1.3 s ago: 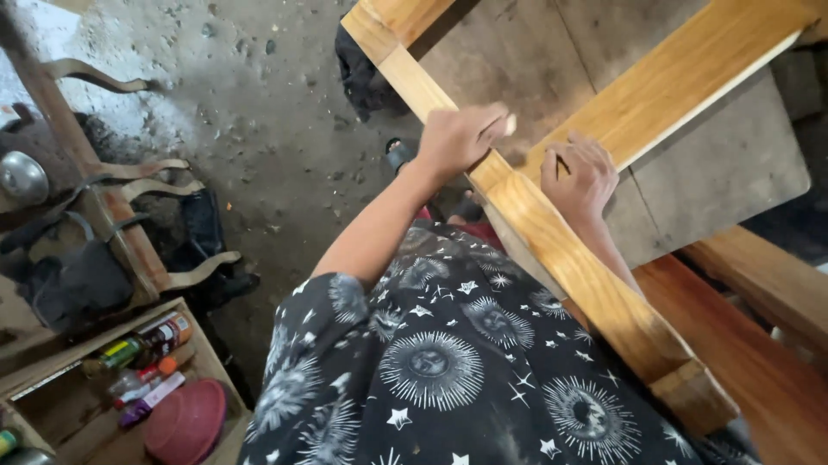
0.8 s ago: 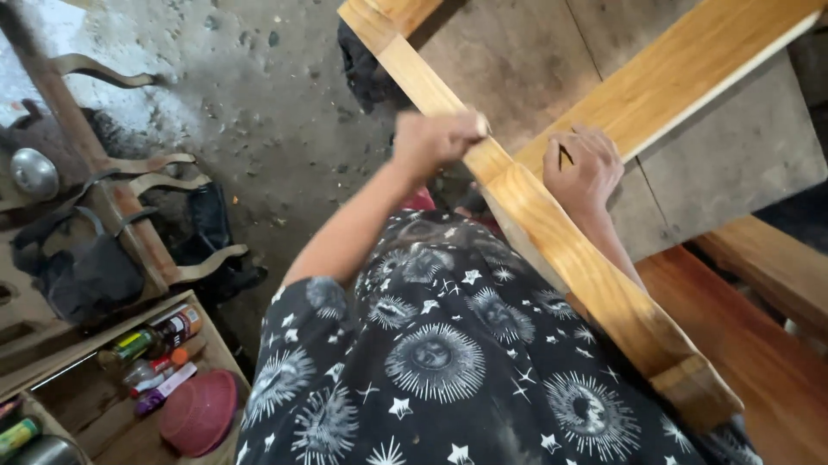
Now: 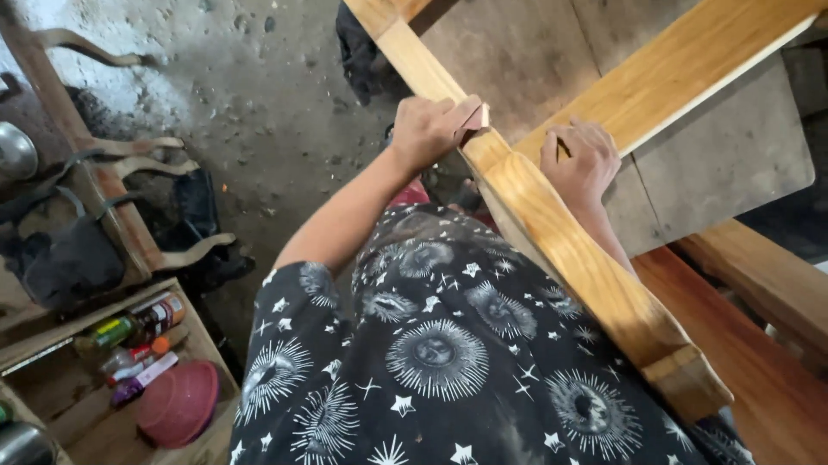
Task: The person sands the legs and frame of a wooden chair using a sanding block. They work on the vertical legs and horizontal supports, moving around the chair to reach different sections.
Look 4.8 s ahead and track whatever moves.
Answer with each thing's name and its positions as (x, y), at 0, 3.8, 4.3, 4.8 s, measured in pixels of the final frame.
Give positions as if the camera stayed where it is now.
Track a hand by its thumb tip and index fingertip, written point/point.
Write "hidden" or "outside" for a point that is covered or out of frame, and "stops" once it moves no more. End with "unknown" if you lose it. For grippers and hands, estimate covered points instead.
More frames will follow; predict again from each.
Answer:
sanding block with reddish sandpaper: (476, 118) (498, 162) (526, 133) (491, 150)
left hand: (480, 113)/(480, 104) (497, 139)/(515, 130) (525, 129)/(523, 133) (492, 150)/(498, 142)

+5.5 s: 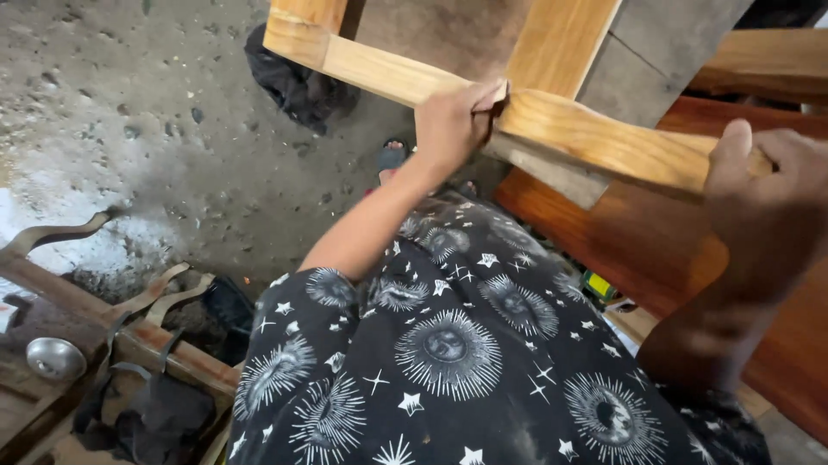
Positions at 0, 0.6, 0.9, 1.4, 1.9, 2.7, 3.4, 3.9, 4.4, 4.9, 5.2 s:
sanding block with reddish sandpaper: (493, 98) (492, 126) (480, 65) (483, 77) (486, 90) (464, 110) (475, 146) (459, 144) (469, 151) (488, 187) (492, 159)
left hand: (490, 95)/(486, 90) (481, 128)/(485, 111) (475, 76)/(473, 73) (482, 94)/(473, 89) (465, 101)/(475, 86) (454, 97)/(448, 97) (436, 130)/(418, 103) (452, 145)/(448, 154) (465, 114)/(500, 111) (454, 113)/(555, 150) (515, 185)/(520, 97)
right hand: (747, 129)/(740, 183) (752, 130)/(759, 195) (740, 125)/(742, 190) (739, 117)/(731, 179) (741, 127)/(736, 183) (667, 178)/(651, 190) (478, 169)/(481, 167) (462, 158)/(467, 168) (591, 256)/(619, 230) (499, 172)/(530, 160) (517, 161)/(545, 166)

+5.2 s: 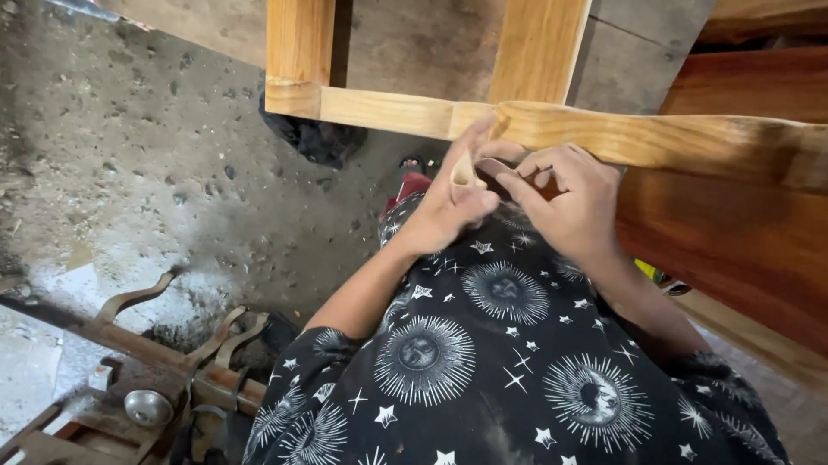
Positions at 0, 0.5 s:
left hand: (498, 198)/(490, 111) (453, 137)/(476, 166)
right hand: (499, 172)/(526, 173) (529, 156)/(535, 146)

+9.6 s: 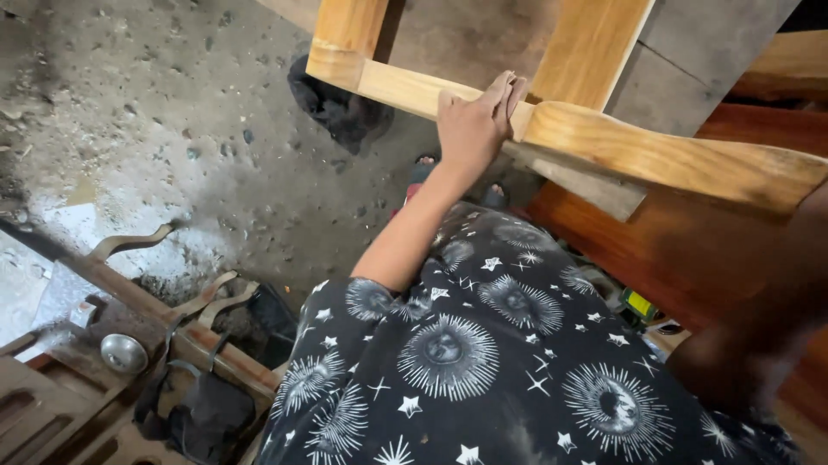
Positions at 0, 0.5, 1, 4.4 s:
sanding block with reddish sandpaper: (511, 93) (480, 140) (491, 105) (504, 118)
left hand: (505, 103)/(506, 80) (478, 129)/(480, 111) (492, 108)/(494, 90) (506, 121)/(507, 97)

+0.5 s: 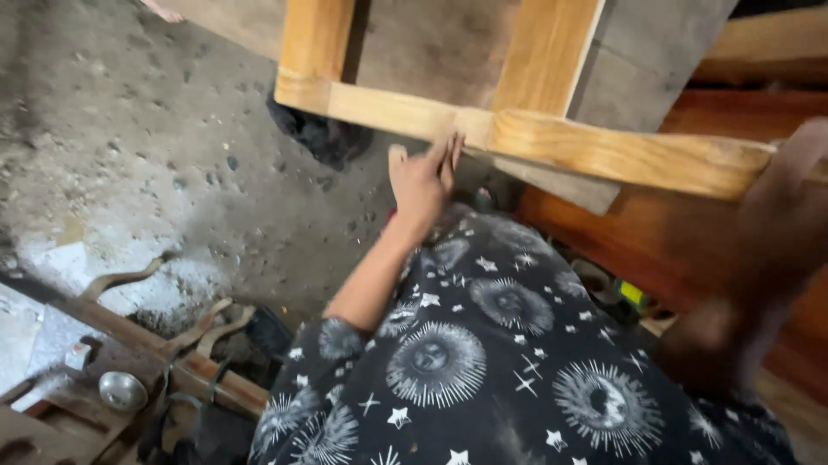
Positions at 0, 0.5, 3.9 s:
sanding block with reddish sandpaper: (454, 147) (461, 113) (475, 124)
left hand: (450, 136)/(451, 120) (462, 115)/(462, 98) (477, 127)/(475, 103)

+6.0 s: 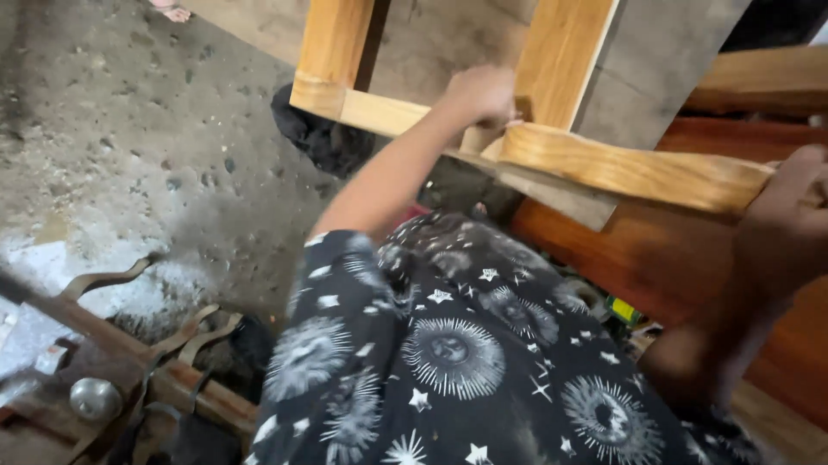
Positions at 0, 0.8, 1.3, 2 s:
sanding block with reddish sandpaper: (507, 119) (481, 122) (470, 111) (458, 108)
left hand: (520, 122)/(502, 103) (492, 119)/(470, 132) (470, 117)/(463, 129) (471, 104)/(448, 111)
right hand: (819, 158)/(776, 206) (827, 162)/(772, 191) (827, 161)/(764, 184) (782, 191)/(733, 204)

